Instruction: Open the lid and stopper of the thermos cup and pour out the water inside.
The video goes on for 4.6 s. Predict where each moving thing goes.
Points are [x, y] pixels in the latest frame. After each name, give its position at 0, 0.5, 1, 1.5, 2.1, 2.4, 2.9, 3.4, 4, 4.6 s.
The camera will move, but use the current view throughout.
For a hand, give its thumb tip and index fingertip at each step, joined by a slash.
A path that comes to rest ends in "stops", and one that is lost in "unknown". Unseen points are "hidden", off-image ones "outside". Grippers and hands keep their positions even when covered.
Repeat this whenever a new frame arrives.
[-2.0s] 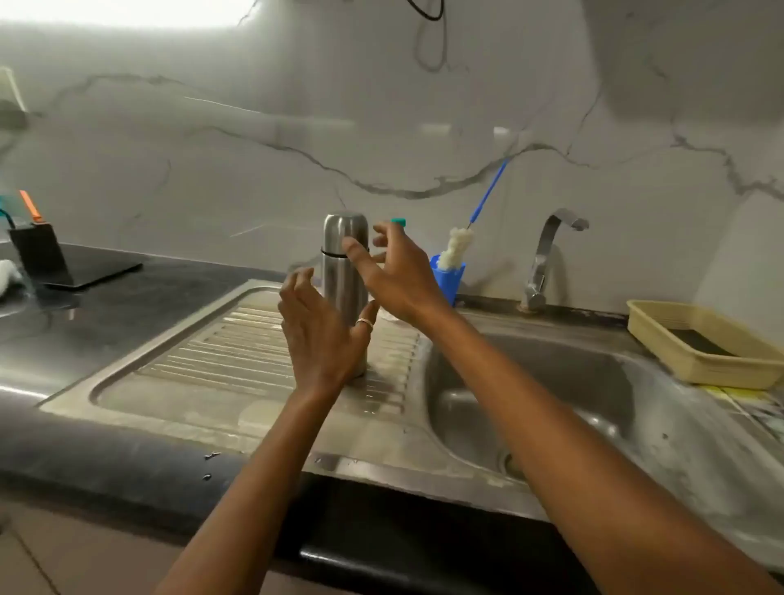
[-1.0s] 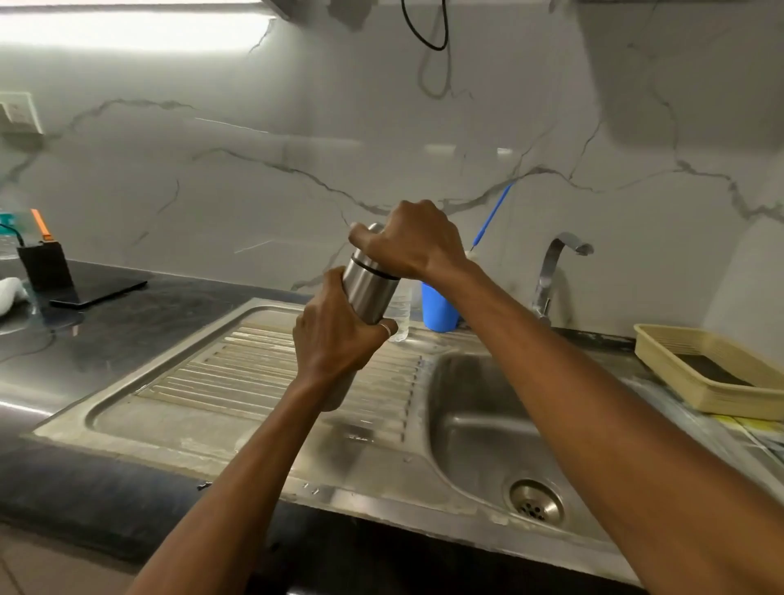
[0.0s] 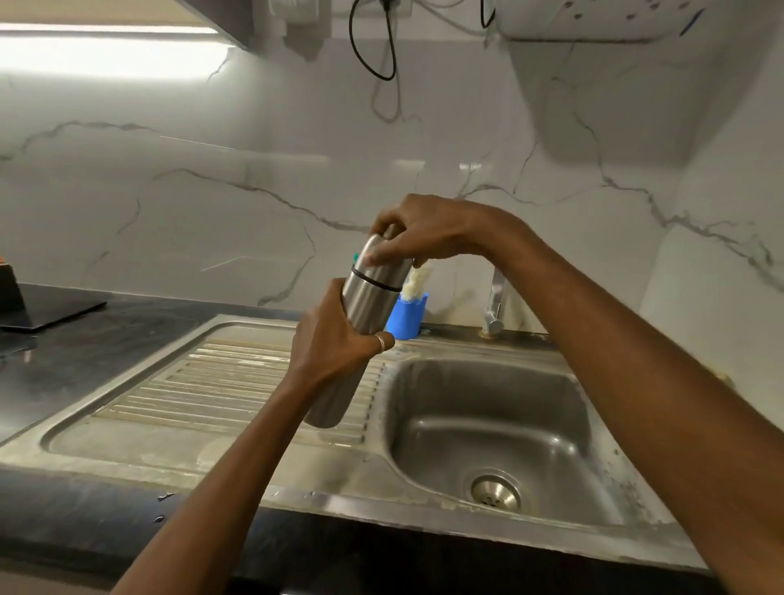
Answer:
stainless steel thermos bottle: [350, 348] [351, 346] [350, 347] [352, 346] [345, 344] [298, 340] [219, 361] [217, 364] [240, 354] [338, 338]
steel thermos lid cup: [385, 261] [382, 258] [383, 260] [386, 253] [385, 248] [371, 260] [320, 356] [299, 383] [298, 384] hidden
black thermos stopper: hidden hidden hidden hidden hidden [309, 246] [214, 268] [212, 273] [245, 261] [361, 251]
left hand: [392, 332]/[357, 290] [395, 328]/[355, 283] [394, 330]/[355, 283] [396, 329]/[358, 283] [384, 329]/[348, 285] [336, 318]/[295, 283] [251, 336]/[209, 306] [250, 339]/[206, 309] [275, 332]/[232, 298] [380, 316]/[332, 276]
right hand: [368, 255]/[376, 250] [369, 252]/[373, 242] [381, 255]/[366, 237] [361, 253]/[375, 244] [362, 249]/[373, 236] [361, 269]/[360, 244] [311, 358]/[316, 349] [298, 396]/[305, 352] [302, 292]/[310, 291] [309, 213]/[368, 234]

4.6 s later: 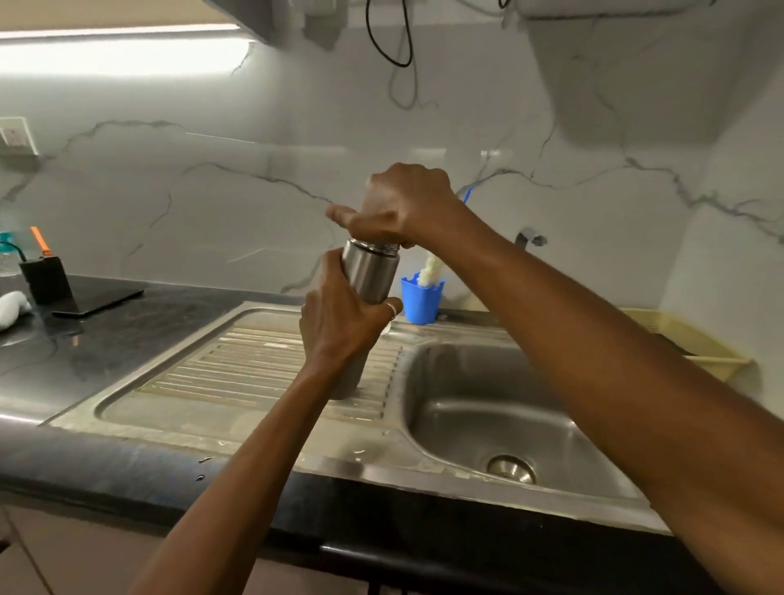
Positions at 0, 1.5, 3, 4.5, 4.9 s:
stainless steel thermos bottle: [356, 318] [376, 312] [367, 329] [231, 302] [197, 318]
black thermos stopper: [377, 234] [412, 218] [395, 231] [302, 279] [262, 343]
left hand: [396, 297]/[350, 259] [413, 292]/[376, 251] [405, 312]/[366, 271] [271, 290]/[220, 255] [233, 305]/[186, 277]
right hand: [329, 199]/[384, 218] [372, 205]/[407, 216] [357, 233]/[394, 233] [297, 282]/[312, 267] [263, 357]/[274, 349]

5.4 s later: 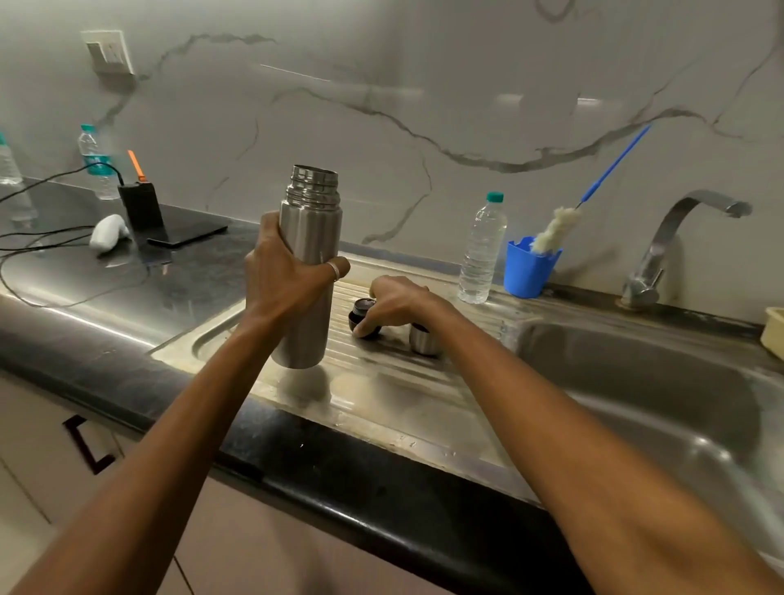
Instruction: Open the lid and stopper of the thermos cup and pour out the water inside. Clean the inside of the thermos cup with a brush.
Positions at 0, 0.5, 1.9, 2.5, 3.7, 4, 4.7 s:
stainless steel thermos bottle: [306, 267] [408, 246] [541, 305] [536, 284] [558, 247] [570, 245] [528, 269]
left hand: [343, 258]/[298, 221] [455, 247]/[409, 193] [564, 338]/[588, 292] [556, 323]/[592, 274] [555, 273]/[618, 272] [558, 266]/[627, 274] [583, 265]/[543, 224]
right hand: [352, 328]/[372, 312] [472, 267]/[477, 272] [729, 380]/[708, 381] [721, 372]/[709, 361] [713, 374]/[701, 377] [715, 373]/[703, 381] [678, 354]/[671, 359]

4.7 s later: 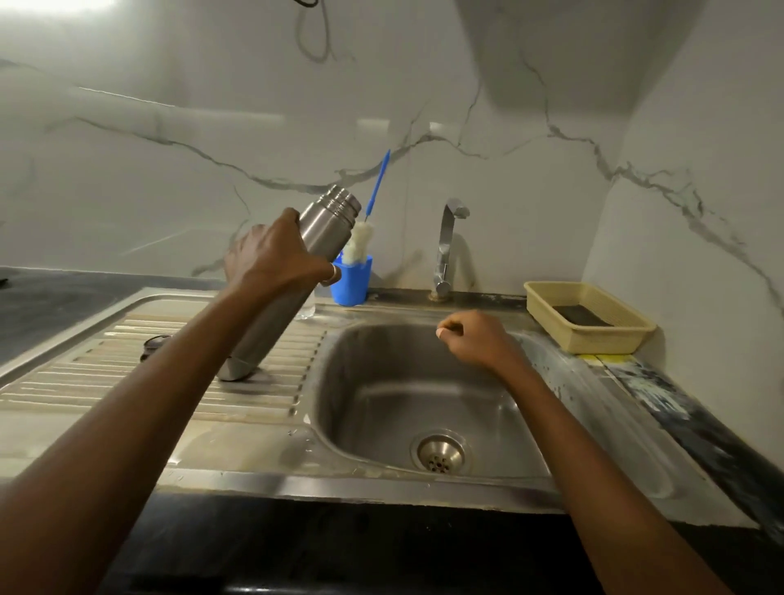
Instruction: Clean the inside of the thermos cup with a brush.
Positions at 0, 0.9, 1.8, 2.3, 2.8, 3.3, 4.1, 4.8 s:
stainless steel thermos bottle: [289, 282] [296, 298] [295, 301] [304, 311] [332, 296] [339, 306] [340, 318] [335, 322]
blue and white bottle brush: [364, 226] [363, 225] [361, 191] [403, 149] [508, 52] [536, 113] [544, 180] [527, 225]
left hand: [333, 273]/[298, 241] [324, 279]/[287, 263] [326, 280]/[287, 265] [338, 291]/[301, 274] [369, 305]/[339, 256] [379, 323]/[355, 259] [376, 332]/[357, 277] [369, 338]/[357, 280]
right hand: [440, 333]/[440, 338] [385, 200]/[380, 204] [369, 163]/[367, 165] [425, 120]/[415, 123] [563, 17]/[531, 27] [589, 84]/[541, 101] [562, 183]/[538, 174] [541, 223]/[537, 238]

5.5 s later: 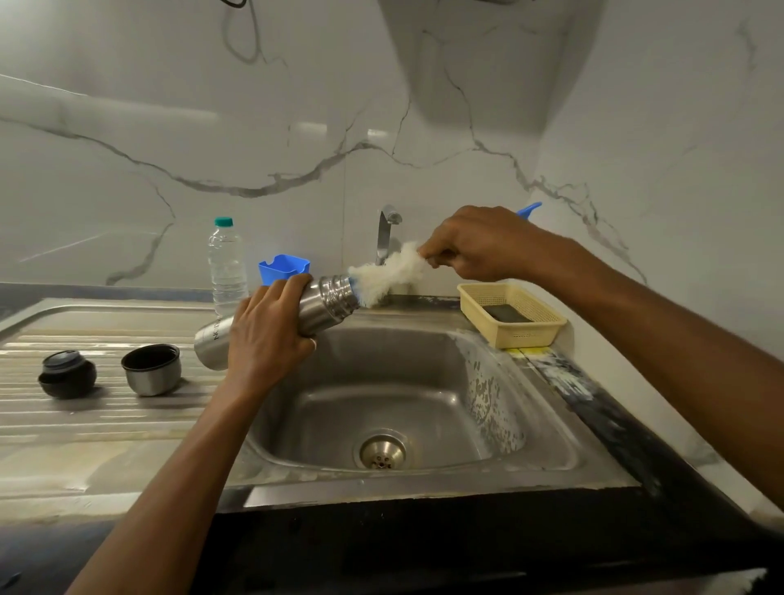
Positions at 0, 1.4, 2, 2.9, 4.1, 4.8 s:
stainless steel thermos bottle: [277, 320] [268, 326] [274, 327] [265, 330] [283, 335] [292, 337]
blue and white bottle brush: [416, 258] [401, 305] [402, 304] [419, 293] [386, 318] [371, 327]
left hand: [310, 342]/[307, 281] [299, 352]/[304, 293] [305, 352]/[310, 293] [297, 352]/[298, 294] [309, 361]/[319, 303] [314, 364]/[326, 306]
right hand: [439, 254]/[429, 264] [425, 283]/[456, 308] [411, 302]/[437, 300] [436, 293]/[434, 294] [406, 322]/[423, 309] [402, 319]/[429, 324]

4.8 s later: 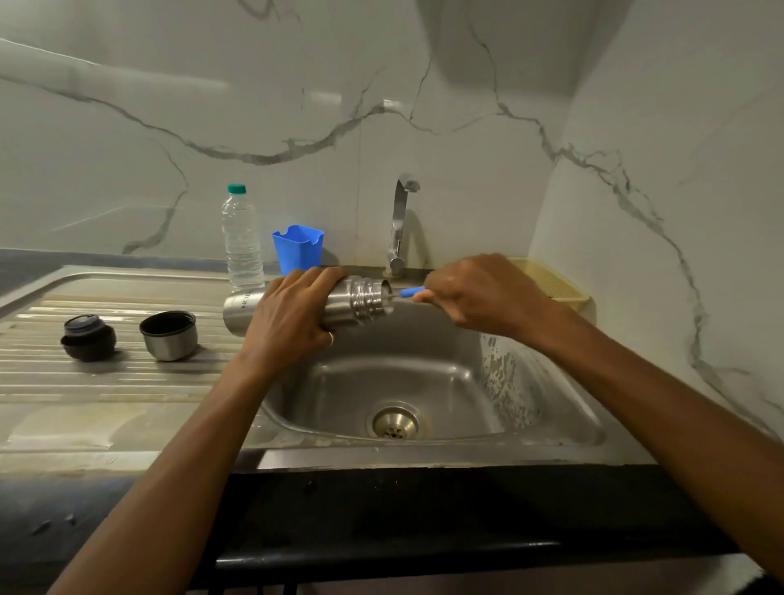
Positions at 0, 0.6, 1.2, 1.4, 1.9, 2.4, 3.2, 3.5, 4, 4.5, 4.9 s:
stainless steel thermos bottle: [307, 307] [304, 304] [301, 302] [304, 304] [299, 302] [294, 305] [296, 299] [294, 297] [296, 292] [345, 311] [325, 295]
blue and white bottle brush: [387, 297] [386, 295] [380, 297] [382, 300] [380, 300] [379, 296] [378, 298] [394, 282] [405, 282] [406, 281] [402, 300]
left hand: [329, 334]/[341, 275] [325, 331]/[339, 274] [321, 328]/[336, 273] [325, 329]/[338, 273] [318, 328]/[334, 275] [315, 334]/[329, 274] [317, 323]/[330, 271] [317, 322]/[327, 267] [316, 317]/[326, 263] [361, 341]/[351, 269] [341, 325]/[342, 272]
right hand: [420, 290]/[448, 296] [409, 289]/[426, 293] [416, 298]/[425, 293] [421, 288]/[431, 294] [417, 300]/[435, 301] [424, 284]/[444, 284] [413, 299]/[444, 306] [440, 276]/[469, 280] [447, 277]/[472, 286] [464, 246]/[471, 257] [423, 299]/[449, 317]

